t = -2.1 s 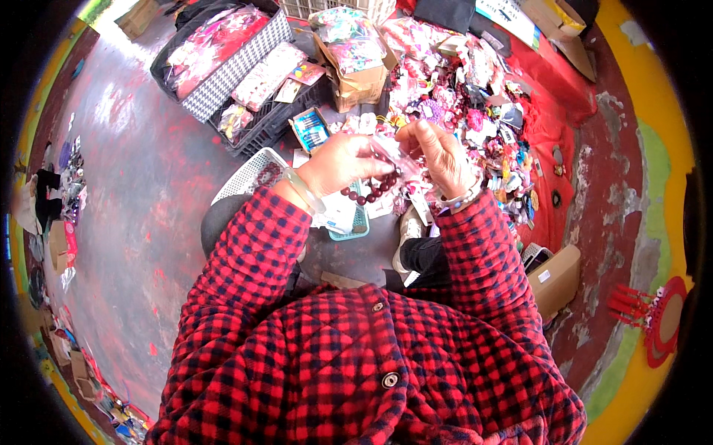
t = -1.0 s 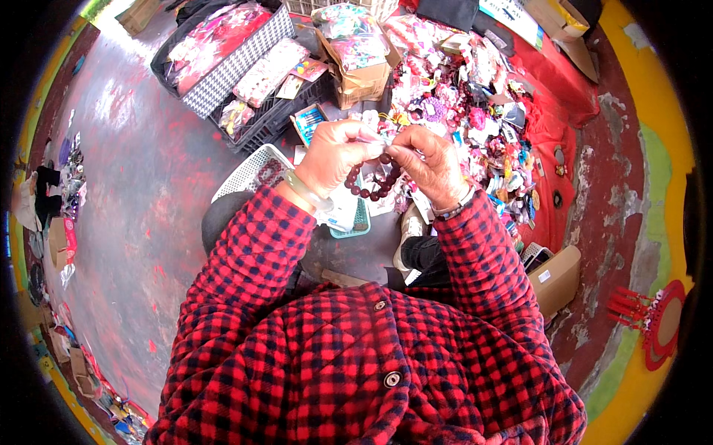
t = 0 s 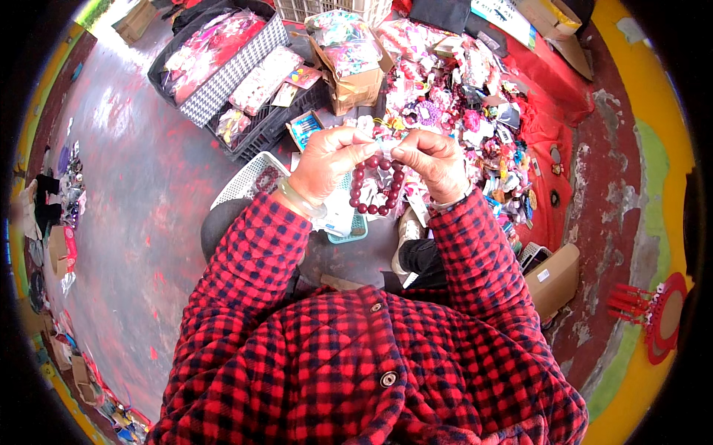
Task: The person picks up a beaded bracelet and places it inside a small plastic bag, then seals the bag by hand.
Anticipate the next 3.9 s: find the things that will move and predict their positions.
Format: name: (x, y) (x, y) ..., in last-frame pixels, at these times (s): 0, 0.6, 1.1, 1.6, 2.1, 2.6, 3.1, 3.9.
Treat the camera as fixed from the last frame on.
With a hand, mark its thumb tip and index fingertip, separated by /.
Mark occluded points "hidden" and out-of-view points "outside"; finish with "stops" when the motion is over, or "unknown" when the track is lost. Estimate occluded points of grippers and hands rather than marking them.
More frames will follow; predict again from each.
dark red beaded bracelet in small clear plastic bag: (377, 184) (382, 195) (382, 194) (382, 187) (388, 194) (382, 167) (376, 147) (383, 154)
left hand: (370, 146)/(376, 150) (380, 171)/(377, 168) (372, 165)/(373, 163) (375, 159)/(372, 160) (378, 161)/(374, 166) (360, 139)/(367, 139) (376, 163)/(377, 139) (372, 162)/(378, 142)
right hand: (396, 155)/(397, 159) (389, 162)/(391, 161) (397, 158)/(401, 159) (386, 158)/(385, 158) (395, 154)/(394, 156) (408, 135)/(390, 130) (389, 167)/(380, 143) (407, 163)/(407, 145)

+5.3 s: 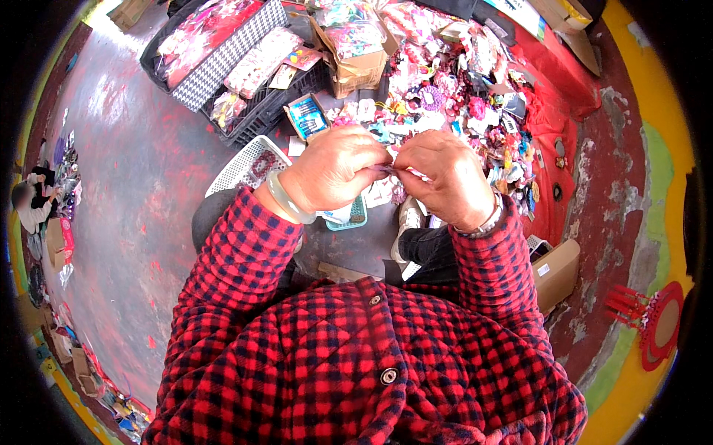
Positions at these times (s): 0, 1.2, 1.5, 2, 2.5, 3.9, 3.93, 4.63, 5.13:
dark red beaded bracelet in small clear plastic bag: (388, 170) (376, 178) (381, 184) (386, 184) (384, 175) (378, 185) (378, 185) (389, 177) (388, 164)
left hand: (381, 172)/(387, 160) (378, 151)/(374, 155) (380, 151)/(380, 152) (378, 149)/(378, 151) (373, 142)/(374, 142) (372, 153)/(371, 151) (370, 152)/(370, 152) (364, 138)/(374, 135) (370, 133)/(372, 136)
right hand: (411, 173)/(408, 166) (394, 158)/(397, 158) (402, 155)/(401, 157) (410, 147)/(411, 152) (394, 147)/(394, 145) (386, 153)/(386, 155) (387, 154)/(387, 155) (409, 138)/(403, 138) (413, 132)/(408, 133)

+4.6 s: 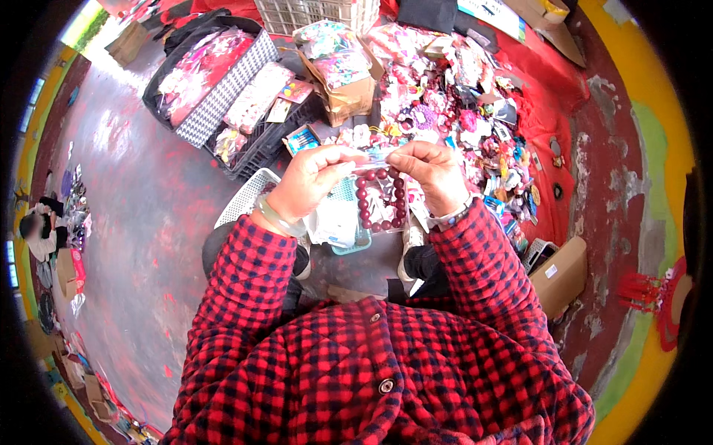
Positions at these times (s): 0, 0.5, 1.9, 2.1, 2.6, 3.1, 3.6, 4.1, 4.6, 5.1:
dark red beaded bracelet in small clear plastic bag: (381, 198) (380, 186) (366, 175) (367, 179) (376, 188) (373, 185) (374, 189) (368, 188) (378, 196) (373, 193)
left hand: (354, 164)/(363, 161) (360, 159)/(362, 161) (342, 144)/(347, 149) (351, 150)/(351, 153) (363, 163)/(362, 163) (361, 159)/(364, 160) (364, 164)/(367, 165) (364, 164)/(362, 167) (359, 166)/(366, 167) (365, 169)/(366, 169)
right hand: (396, 160)/(391, 160) (398, 154)/(395, 155) (388, 152)/(379, 153) (387, 154)/(377, 145) (384, 163)/(382, 160) (391, 149)/(383, 143) (383, 164)/(385, 166) (382, 165)/(383, 165) (397, 159)/(392, 162) (381, 168)/(381, 168)

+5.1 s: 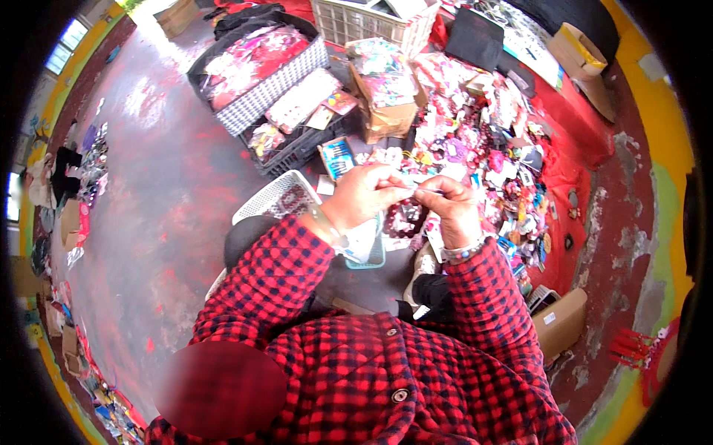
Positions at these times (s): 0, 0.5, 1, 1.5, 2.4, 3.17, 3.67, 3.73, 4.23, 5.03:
dark red beaded bracelet in small clear plastic bag: (405, 216) (415, 216) (399, 299) (342, 303) (257, 222) (270, 213) stops
left hand: (406, 193)/(406, 193) (404, 189)/(409, 192) (400, 262)/(401, 259) (301, 263)/(315, 260) (250, 232)/(247, 234) (273, 226)/(268, 236) (270, 236)/(267, 238) (271, 236)/(266, 236) (266, 234)/(264, 236) (300, 138)/(317, 146)
right hand: (421, 195)/(421, 194) (430, 193)/(429, 195) (430, 269)/(430, 265) (501, 292)/(489, 291) (458, 247)/(454, 254) (453, 255)/(449, 262) (451, 256)/(448, 262) (450, 257)/(447, 264) (448, 263)/(442, 271) (482, 220)/(478, 216)

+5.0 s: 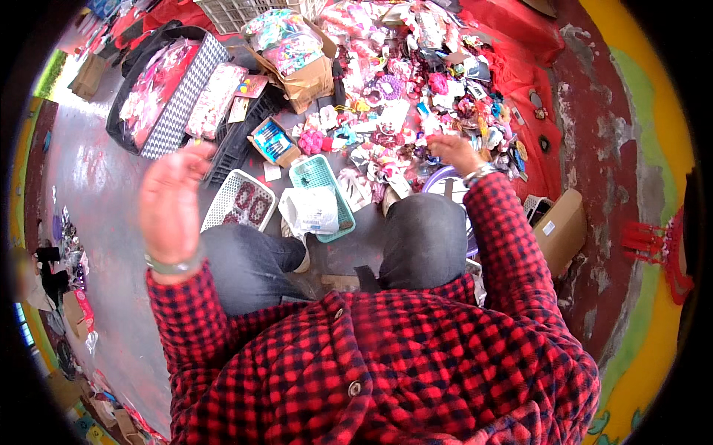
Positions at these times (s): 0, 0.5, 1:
left hand: (179, 160)/(198, 158) (278, 161)/(287, 169) (295, 161)/(301, 169)
right hand: (429, 149)/(424, 146) (387, 157)/(386, 150) (396, 138)/(398, 136)

